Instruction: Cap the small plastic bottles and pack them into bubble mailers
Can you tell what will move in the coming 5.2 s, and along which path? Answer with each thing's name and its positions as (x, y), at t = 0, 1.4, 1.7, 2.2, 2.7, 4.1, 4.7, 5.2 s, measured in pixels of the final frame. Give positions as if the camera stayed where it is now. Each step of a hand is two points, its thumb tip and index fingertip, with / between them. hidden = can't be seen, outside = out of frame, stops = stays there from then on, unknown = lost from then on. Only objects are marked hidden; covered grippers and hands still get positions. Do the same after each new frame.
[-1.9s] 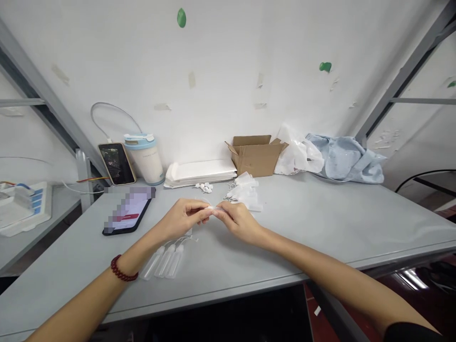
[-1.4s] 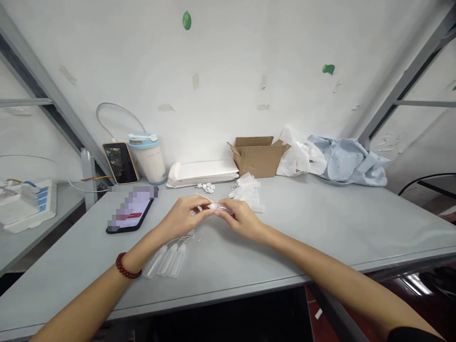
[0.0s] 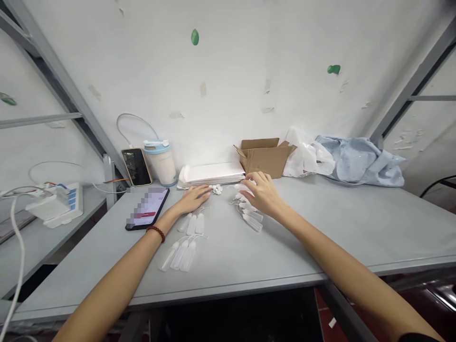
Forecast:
small translucent needle-tip bottle: (246, 188) (252, 180) stops
small translucent needle-tip bottle: (200, 223) (200, 223) (200, 223) (200, 223) (198, 224) (210, 223) stops
left hand: (209, 194)/(212, 189) (207, 191)/(215, 188) (206, 191)/(213, 188) (206, 189)/(214, 187) (206, 190)/(215, 189) (207, 189)/(216, 189) (209, 188)/(218, 189) (207, 185)/(217, 191)
right hand: (241, 189)/(242, 185) (250, 183)/(250, 183) (250, 182)/(250, 182) (212, 230)/(207, 219) (200, 239)/(197, 222) (206, 234)/(209, 228) stops

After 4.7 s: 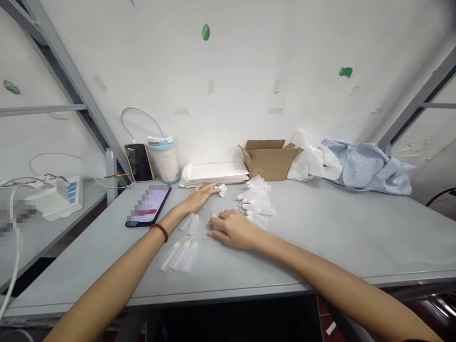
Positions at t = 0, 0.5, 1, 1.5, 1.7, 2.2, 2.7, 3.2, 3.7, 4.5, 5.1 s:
small translucent needle-tip bottle: (212, 224) (214, 224) (224, 211) (234, 202) (248, 190) (241, 195) (238, 202) (238, 201) (238, 201) (235, 201) (244, 185)
small white bottle cap: hidden (216, 188) (209, 188) (211, 197) (219, 198) (225, 190) (228, 199) (228, 200) (228, 201) (230, 200) (238, 183)
left hand: (213, 187)/(222, 189) (211, 184)/(220, 191) (212, 185)/(210, 184) (212, 197)/(213, 197) (220, 202)/(225, 199) (229, 193)/(229, 192) (229, 199)/(228, 196) (229, 196)/(229, 204) (231, 201)/(231, 206) (230, 197)/(226, 210) (217, 188)/(218, 191)
right hand: (210, 234)/(211, 228) (212, 232)/(213, 227) (221, 217)/(220, 212) (231, 203)/(232, 203) (242, 190)/(244, 191) (238, 198)/(244, 197) (235, 203)/(240, 204) (236, 199)/(242, 201) (236, 197)/(240, 200) (235, 200)/(232, 206) (246, 186)/(244, 185)

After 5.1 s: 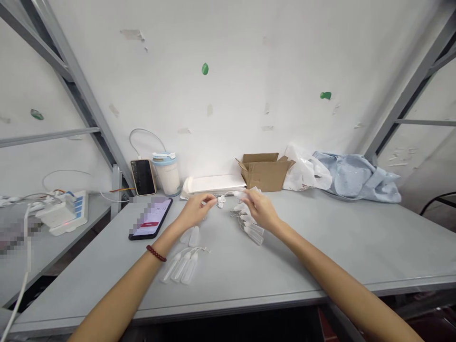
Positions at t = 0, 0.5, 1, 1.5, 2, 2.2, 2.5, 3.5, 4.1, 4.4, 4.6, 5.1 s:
small translucent needle-tip bottle: (242, 196) (250, 192) (247, 193) (234, 206) (235, 206) (242, 195) (254, 193) hidden hidden hidden hidden hidden
small translucent needle-tip bottle: (195, 237) (195, 237) (195, 237) (195, 237) (195, 237) (195, 237) (195, 237) (228, 208) (233, 203) (235, 204) (233, 209) (234, 216)
small white bottle cap: (235, 194) (244, 190) (241, 192) (229, 205) (230, 206) (237, 193) hidden hidden hidden hidden hidden hidden
left hand: (216, 199)/(217, 202) (219, 209)/(226, 206) (220, 202)/(221, 199) (230, 202)/(226, 212) (230, 203)/(225, 213) (215, 192)/(213, 200) (200, 217)/(188, 222) (231, 209)/(234, 211) (221, 207)/(221, 201) (220, 213)/(222, 215) (220, 224)/(223, 226) (224, 208)/(223, 214)
right hand: (243, 197)/(241, 196) (250, 193)/(246, 189) (248, 195)/(244, 190) (235, 208)/(229, 202) (236, 205)/(232, 209) (243, 198)/(242, 195) (256, 196)/(256, 194) (230, 219)/(225, 202) (234, 210)/(237, 199) (235, 211)/(236, 200) (234, 216)/(233, 204) (231, 223)/(228, 209)

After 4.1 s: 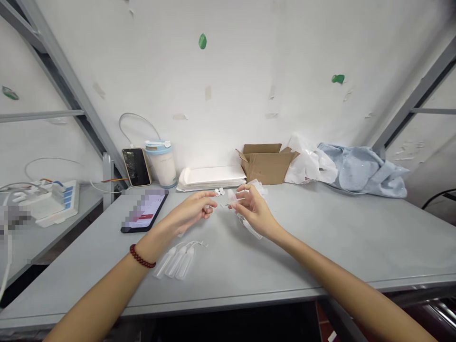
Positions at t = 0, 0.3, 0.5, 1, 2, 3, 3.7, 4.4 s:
small translucent needle-tip bottle: (232, 198) (234, 198) (232, 204) (233, 211) (231, 213) (233, 212) (234, 213) (229, 213)
small white bottle cap: hidden hidden hidden hidden hidden (200, 248) (199, 241) (219, 211)
left hand: (219, 202)/(219, 195) (217, 208)/(220, 209) (218, 219)/(221, 221) (222, 203)/(221, 208) (228, 209)/(226, 209) (198, 254)/(210, 248) (199, 246)/(196, 238) (221, 215)/(219, 214)
right hand: (233, 205)/(237, 193) (234, 206)/(235, 194) (233, 211)/(232, 198) (230, 218)/(226, 203) (228, 217)/(223, 206) (230, 215)/(224, 209) (229, 216)/(224, 209) (227, 218)/(221, 211)

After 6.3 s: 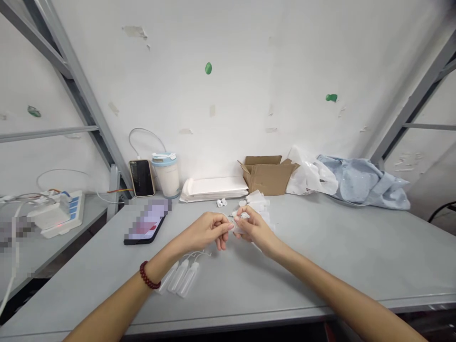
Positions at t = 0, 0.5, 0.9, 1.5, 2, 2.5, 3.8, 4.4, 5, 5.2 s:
small translucent needle-tip bottle: (237, 224) (234, 222) (237, 218) (234, 217) (235, 214) (236, 218) (255, 202) (244, 208) hidden hidden
small white bottle cap: (232, 225) (230, 222) (233, 218) (228, 218) (230, 214) (232, 219) (249, 200) hidden hidden hidden
left hand: (237, 226)/(231, 238) (234, 215)/(229, 233) (234, 221)/(227, 234) (230, 222)/(230, 220) (226, 217)/(230, 209) (234, 220)/(223, 235) (220, 215)/(226, 209) (222, 214)/(231, 207) (220, 216)/(216, 219) (217, 212)/(214, 215)
right hand: (234, 216)/(237, 217) (234, 222)/(231, 219) (235, 213)/(245, 228) (237, 220)/(233, 216) (239, 218)/(235, 212) (238, 214)/(239, 224) (254, 198)/(251, 198) (242, 207)/(239, 207) (219, 231)/(216, 231) (212, 237)/(209, 235)

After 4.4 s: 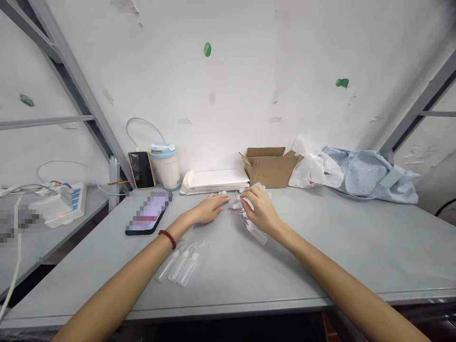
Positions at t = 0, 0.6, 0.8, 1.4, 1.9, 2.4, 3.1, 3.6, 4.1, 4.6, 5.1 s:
small translucent needle-tip bottle: (186, 232) (186, 232) (186, 232) (188, 230) (206, 218) (229, 211) (234, 211) (237, 209) (236, 216) (234, 218) (234, 220)
small white bottle cap: hidden (217, 203) (216, 202) (199, 194) (200, 195) (222, 200) (230, 212) (233, 212) (232, 215) (231, 216) (232, 220)
left hand: (223, 207)/(232, 200) (220, 209)/(216, 211) (217, 205)/(214, 207) (201, 194)/(198, 191) (204, 192)/(202, 193) (224, 205)/(227, 207) (233, 212)/(231, 215) (234, 213)/(233, 214) (234, 212)/(232, 217) (235, 214)/(232, 220) (235, 221)/(237, 223)
right hand: (243, 199)/(239, 200) (219, 223)/(216, 223) (212, 229)/(209, 227) (173, 240)/(188, 224) (208, 225)/(202, 215) (229, 218)/(222, 209) (235, 212)/(231, 207) (234, 208)/(234, 213) (234, 220)/(236, 224) (236, 224)/(239, 227) (235, 225)/(243, 228)

